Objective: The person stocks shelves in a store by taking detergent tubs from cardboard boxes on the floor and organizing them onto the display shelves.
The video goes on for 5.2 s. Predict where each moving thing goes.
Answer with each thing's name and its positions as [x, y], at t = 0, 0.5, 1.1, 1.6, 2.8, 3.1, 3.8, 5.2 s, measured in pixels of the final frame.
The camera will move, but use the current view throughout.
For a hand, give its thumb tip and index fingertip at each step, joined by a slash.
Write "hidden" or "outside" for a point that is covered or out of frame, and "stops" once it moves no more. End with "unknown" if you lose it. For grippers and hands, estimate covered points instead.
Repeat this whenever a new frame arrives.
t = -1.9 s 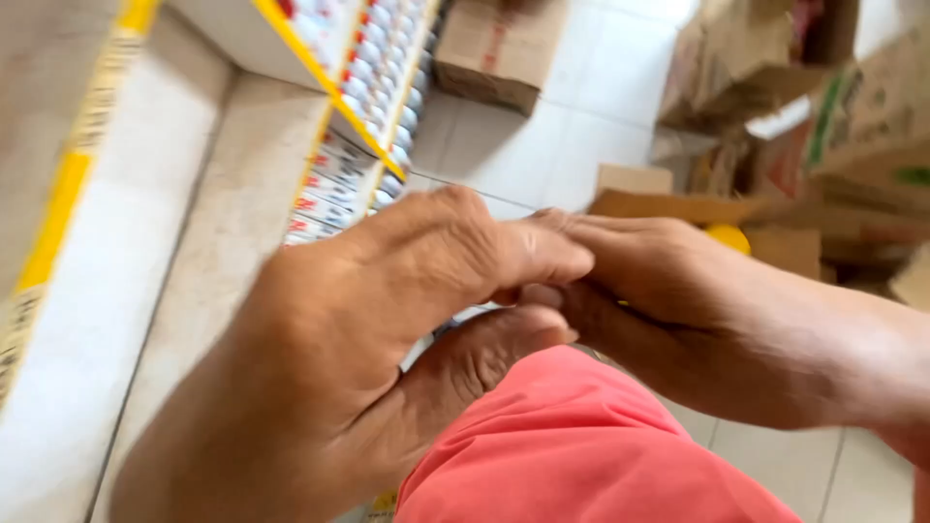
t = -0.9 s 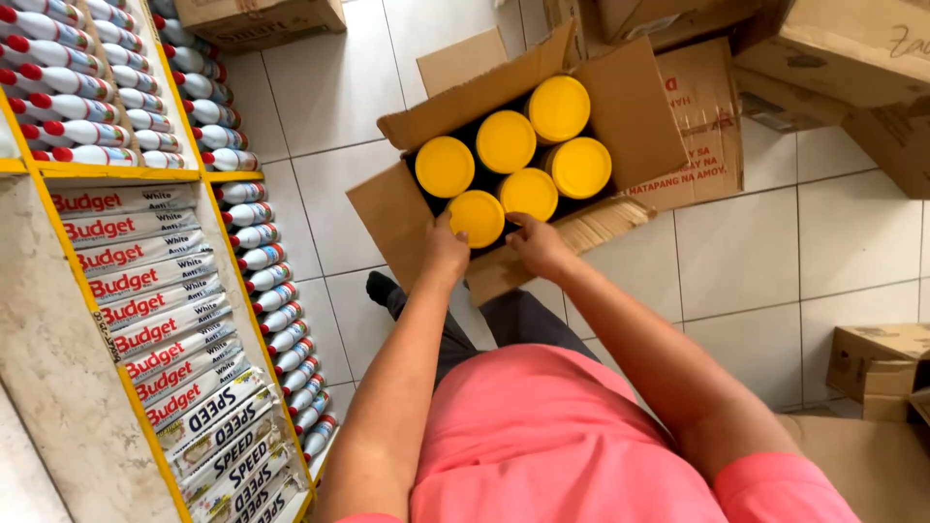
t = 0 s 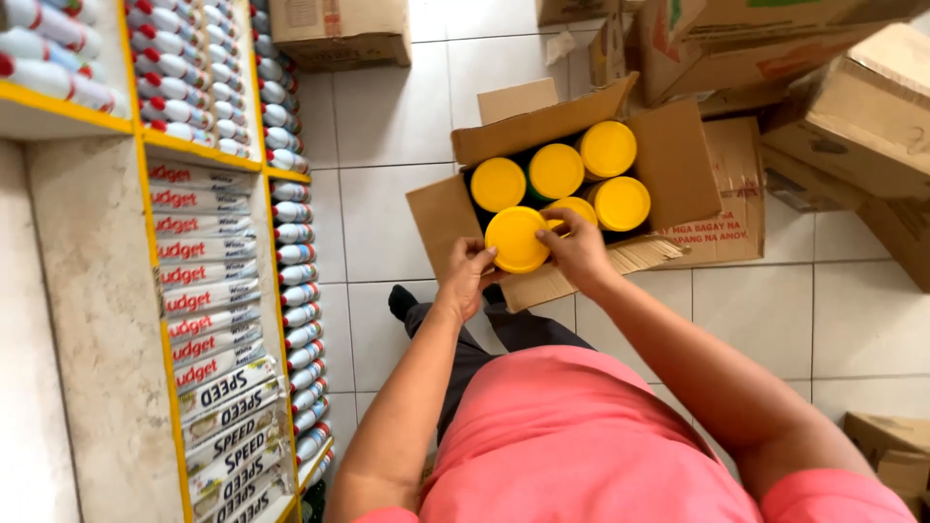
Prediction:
yellow Smart detergent tub: [517, 240] [412, 269] hidden hidden hidden hidden hidden hidden
yellow Smart detergent tub: [573, 216] [573, 216] [573, 216] [573, 216] [573, 216] [573, 216] [573, 216] [553, 274]
left hand: [492, 250]/[484, 247] [342, 313]/[357, 281] unknown
right hand: [538, 232]/[539, 217] [453, 309]/[431, 235] unknown

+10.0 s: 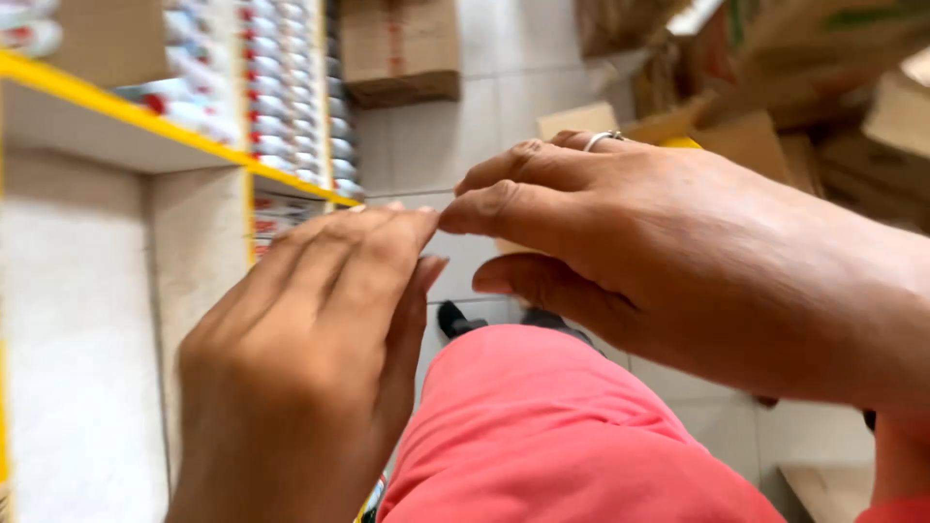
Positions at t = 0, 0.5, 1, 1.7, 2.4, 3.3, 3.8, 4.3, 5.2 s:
yellow Smart detergent tub: hidden [619, 209] [599, 220] [672, 142] hidden hidden hidden hidden hidden
left hand: [427, 264]/[420, 208] [580, 225]/[581, 217] [574, 222]/[570, 223] [589, 181]/[592, 153] unknown
right hand: [488, 287]/[438, 225] [591, 233]/[593, 214] [613, 230]/[630, 210] [714, 163]/[715, 123] unknown

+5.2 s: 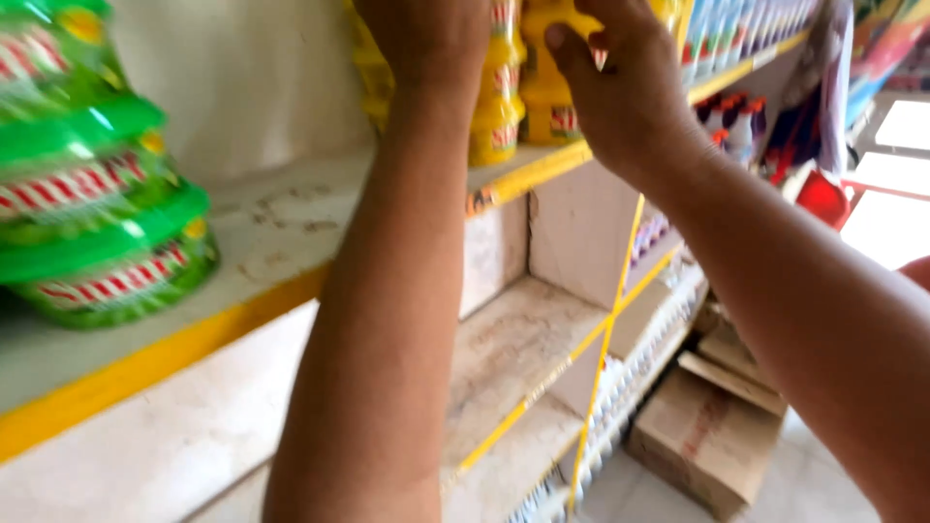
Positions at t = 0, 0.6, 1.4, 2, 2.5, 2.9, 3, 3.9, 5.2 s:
yellow Smart detergent tub: hidden outside outside outside outside outside outside [628, 125] outside
left hand: outside [615, 328]/[595, 314] outside outside outside outside outside [617, 249]/[525, 141] outside
right hand: [557, 39]/[572, 2] [728, 453]/[688, 380] outside outside outside outside outside [722, 210]/[764, 57] outside

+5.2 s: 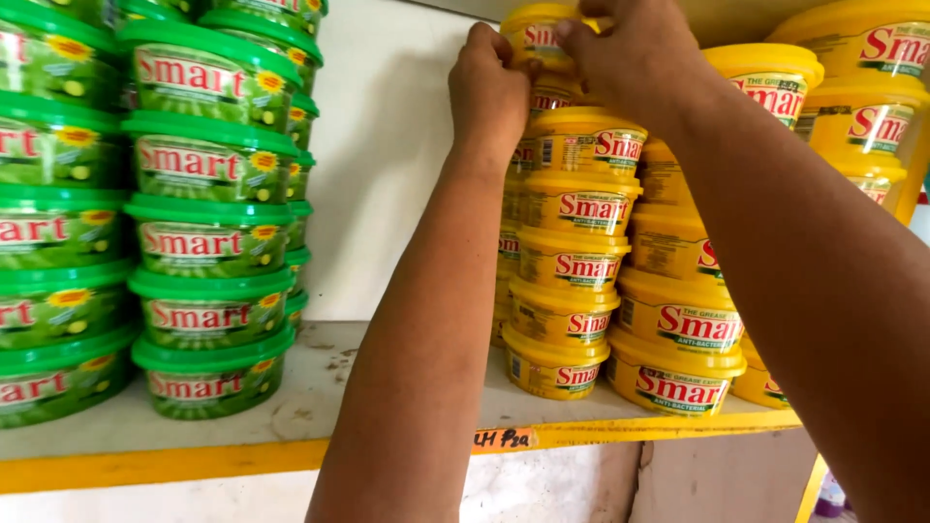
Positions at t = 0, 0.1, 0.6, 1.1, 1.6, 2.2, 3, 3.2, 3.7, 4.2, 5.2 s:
yellow Smart detergent tub: outside outside outside outside outside outside outside hidden hidden hidden [677, 143]
left hand: [532, 61]/[508, 53] [530, 66]/[510, 57] [530, 67]/[518, 47] [678, 183]/[639, 224] outside outside outside outside unknown
right hand: [560, 31]/[581, 27] [559, 22]/[579, 54] [679, 99]/[692, 108] [869, 376]/[816, 319] outside unknown

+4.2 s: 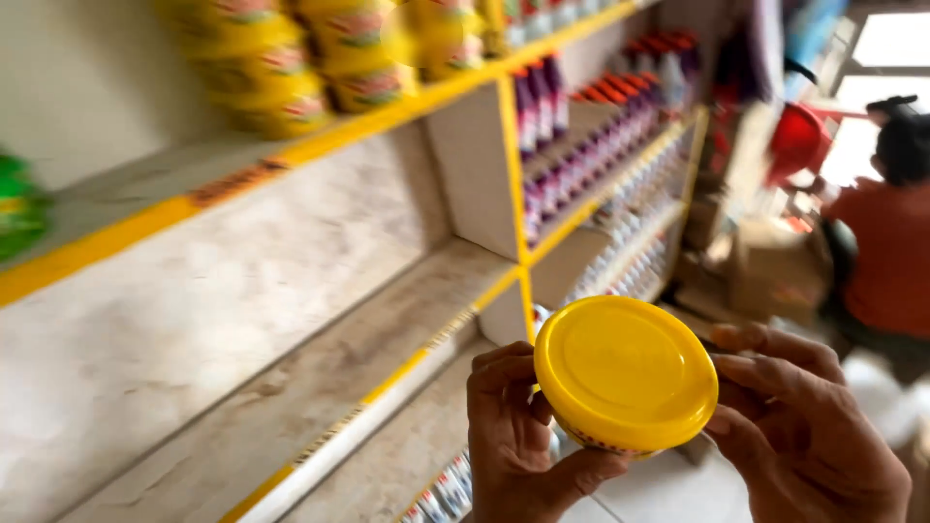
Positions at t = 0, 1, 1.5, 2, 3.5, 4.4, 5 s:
yellow Smart detergent tub: [625, 378] outside outside outside hidden hidden hidden
left hand: [617, 460]/[535, 356] outside outside outside outside [685, 522]/[688, 499] outside
right hand: [712, 418]/[729, 358] outside outside outside [324, 74]/[306, 8] outside/[704, 471] outside

